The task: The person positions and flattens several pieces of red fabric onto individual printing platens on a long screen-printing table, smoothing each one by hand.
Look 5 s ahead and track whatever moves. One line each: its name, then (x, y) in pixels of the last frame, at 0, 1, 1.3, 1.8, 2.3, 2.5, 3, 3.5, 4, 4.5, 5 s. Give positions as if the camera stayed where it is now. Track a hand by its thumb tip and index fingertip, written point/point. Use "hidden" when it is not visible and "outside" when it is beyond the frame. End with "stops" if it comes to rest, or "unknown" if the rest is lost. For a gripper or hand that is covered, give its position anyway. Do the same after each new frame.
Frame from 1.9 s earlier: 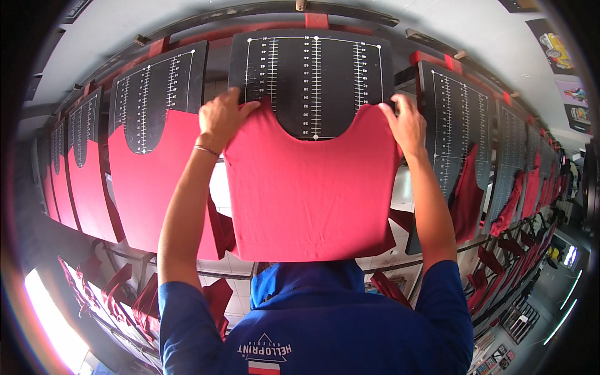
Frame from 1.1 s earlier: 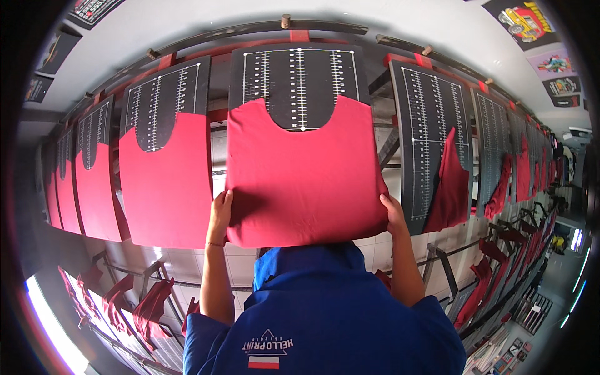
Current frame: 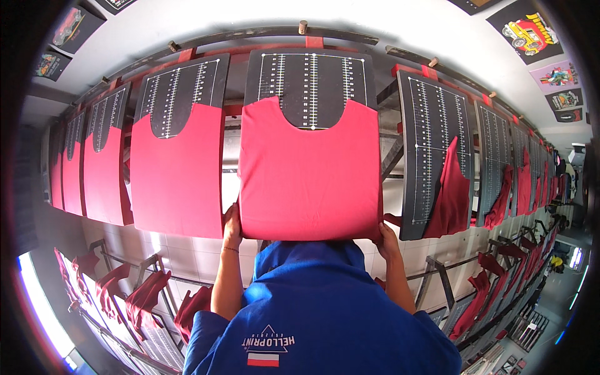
red fabric shirt panel: (311, 180) (312, 181) (309, 181) (303, 183) (311, 183) (311, 184) (311, 188) (310, 181) (308, 176) (290, 180) (290, 180)
red fabric shirt panel: (452, 197) (452, 197) (452, 197) (452, 197) (452, 197) (452, 197) (452, 197) (452, 197) (452, 197) (445, 199) (473, 214)
left hand: (235, 203)/(244, 202) (233, 167)/(250, 174) (242, 111)/(242, 114) (241, 112)/(236, 110) (239, 186)/(255, 185) (237, 188)/(253, 186) (234, 205)/(250, 203) (290, 241)/(271, 221) (325, 200)/(318, 175) (414, 229)/(414, 209) (441, 158)/(436, 162)
right hand: (381, 221)/(372, 220) (368, 173)/(369, 167) (276, 103)/(278, 91) (273, 99)/(276, 95) (329, 161)/(332, 134) (304, 181)/(311, 154) (245, 134)/(246, 105) (343, 125)/(342, 98) (341, 242)/(336, 228) (451, 227)/(455, 226) (490, 238)/(482, 230)

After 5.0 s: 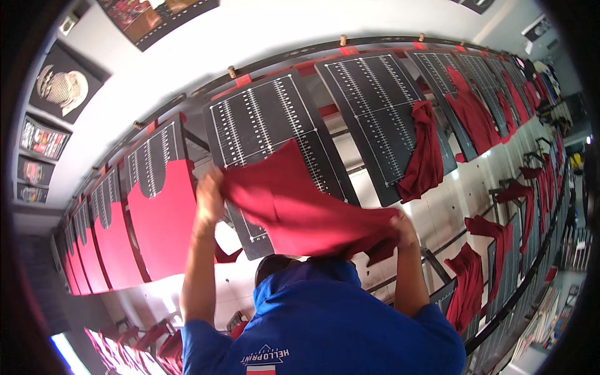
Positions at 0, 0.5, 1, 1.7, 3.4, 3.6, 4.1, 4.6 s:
red fabric shirt panel: (298, 208) (307, 225) (234, 158) (266, 182) (277, 187) (275, 183) (271, 174) (273, 179)
left hand: (216, 172)/(226, 176) (248, 267)/(261, 249) (124, 147)/(122, 131) (215, 250)/(203, 239) (234, 152)/(232, 146) (228, 157)/(225, 156) (223, 144)/(218, 147) (238, 163)/(226, 143)
right hand: (391, 218)/(377, 210) (418, 205)/(396, 185) (369, 48)/(354, 47) (388, 180)/(384, 175) (297, 126)/(296, 119) (297, 121)/(299, 118) (294, 111)/(297, 110) (295, 136)/(292, 113)

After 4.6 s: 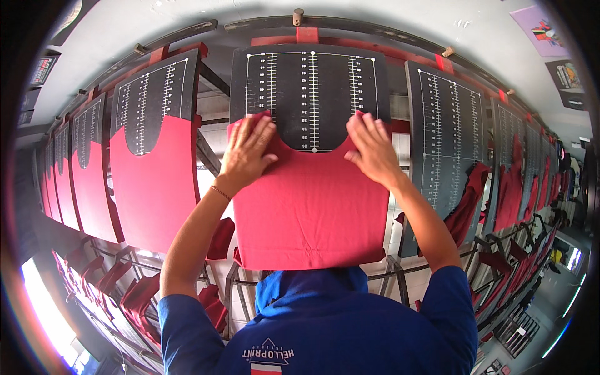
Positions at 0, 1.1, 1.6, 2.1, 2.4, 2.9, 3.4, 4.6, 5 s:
red fabric shirt panel: (311, 204) (312, 201) (308, 203) (311, 201) (311, 206) (325, 209) stops
red fabric shirt panel: (468, 204) (468, 204) (468, 204) (468, 204) (468, 204) (468, 204) (469, 221) (458, 190) (525, 210)
left hand: (266, 146)/(260, 116) (229, 211)/(241, 211) (237, 213)/(247, 216) (236, 229)/(221, 219) (330, 241)/(320, 214) (382, 268)/(395, 245) (444, 201)/(444, 201) (437, 248)/(434, 239) (463, 243)/(461, 233)
right hand: (352, 145)/(362, 116) (327, 233)/(331, 207) (272, 225)/(253, 198) (310, 256)/(292, 230) (347, 149)/(353, 116) (419, 249)/(421, 242) (497, 231)/(494, 228) (432, 241)/(431, 240) unknown

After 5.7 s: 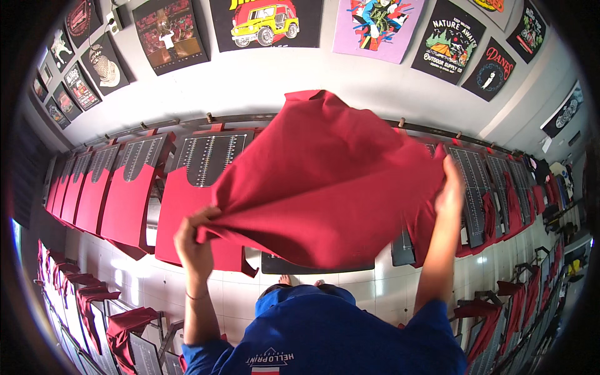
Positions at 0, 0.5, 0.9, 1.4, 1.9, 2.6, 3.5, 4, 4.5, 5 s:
red fabric shirt panel: (323, 183) (315, 225) (316, 224) (316, 226) (314, 229) (314, 239) (315, 227) (315, 229) stops
left hand: (204, 227)/(207, 219) (260, 295)/(254, 279) (251, 273)/(257, 277) (256, 261)/(269, 263) (251, 260)/(265, 264) (256, 270)/(252, 275) (282, 169)/(278, 170) (282, 169)/(274, 168) (275, 188)/(266, 171) (254, 237)/(254, 239)
right hand: (445, 156)/(440, 156) (381, 259)/(382, 262) (382, 269)/(375, 271) (382, 266)/(375, 267) (381, 268)/(373, 269) (376, 267)/(377, 272) (347, 173)/(350, 173) (348, 170)/(353, 167) (361, 178)/(371, 166) (381, 247)/(379, 250)

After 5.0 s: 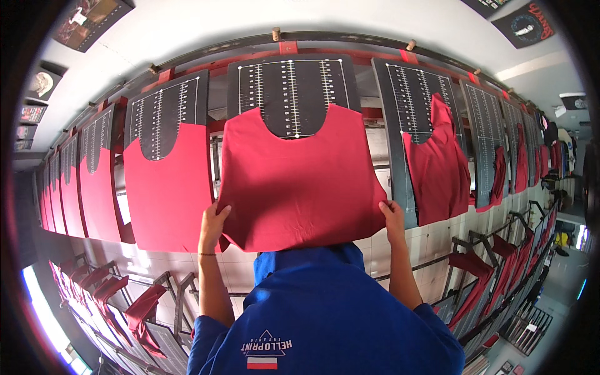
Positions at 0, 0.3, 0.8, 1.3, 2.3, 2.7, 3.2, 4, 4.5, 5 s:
red fabric shirt panel: (438, 171) (438, 171) (438, 171) (438, 171) (438, 171) (438, 171) (418, 171) (432, 168) (467, 134) (484, 162)
left hand: (230, 206)/(231, 206) (215, 209)/(212, 209) (231, 207)/(232, 204) (236, 232)/(252, 232) (268, 136)/(247, 121) (385, 220)/(382, 202) (397, 187)/(395, 189) (399, 219)/(397, 221) (462, 89)/(455, 76) (437, 186)/(434, 192)
right hand: (381, 203)/(380, 204) (388, 198)/(388, 200) (310, 206)/(304, 181) (255, 188)/(241, 166) (345, 256)/(338, 244) (434, 206)/(432, 204) (456, 174)/(451, 172) (466, 200)/(456, 199) (533, 129)/(528, 121) (524, 169)/(521, 178)

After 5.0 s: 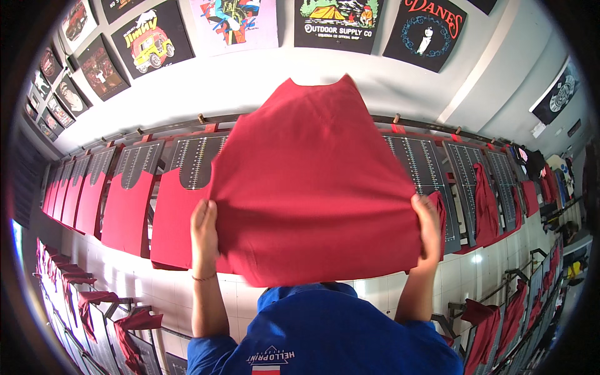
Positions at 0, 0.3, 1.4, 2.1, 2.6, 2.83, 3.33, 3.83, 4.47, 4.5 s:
red fabric shirt panel: (314, 192) (311, 206) (315, 239) (311, 231) (313, 226) (313, 227) (312, 231) stops
left hand: (209, 201)/(213, 208) (240, 246)/(243, 252) (254, 293)/(251, 296) (278, 175)/(278, 173) (279, 167)/(274, 169) (280, 168)/(274, 168) (276, 183)/(268, 164) (244, 241)/(252, 242) (235, 238)/(233, 241) (235, 237)/(233, 240)
right hand: (417, 195)/(418, 208) (378, 241)/(384, 246) (376, 292)/(379, 294) (348, 174)/(348, 170) (346, 168)/(350, 167) (345, 168)/(350, 167) (348, 179)/(355, 160) (376, 254)/(365, 254) (384, 240)/(384, 243) (385, 240)/(384, 243)

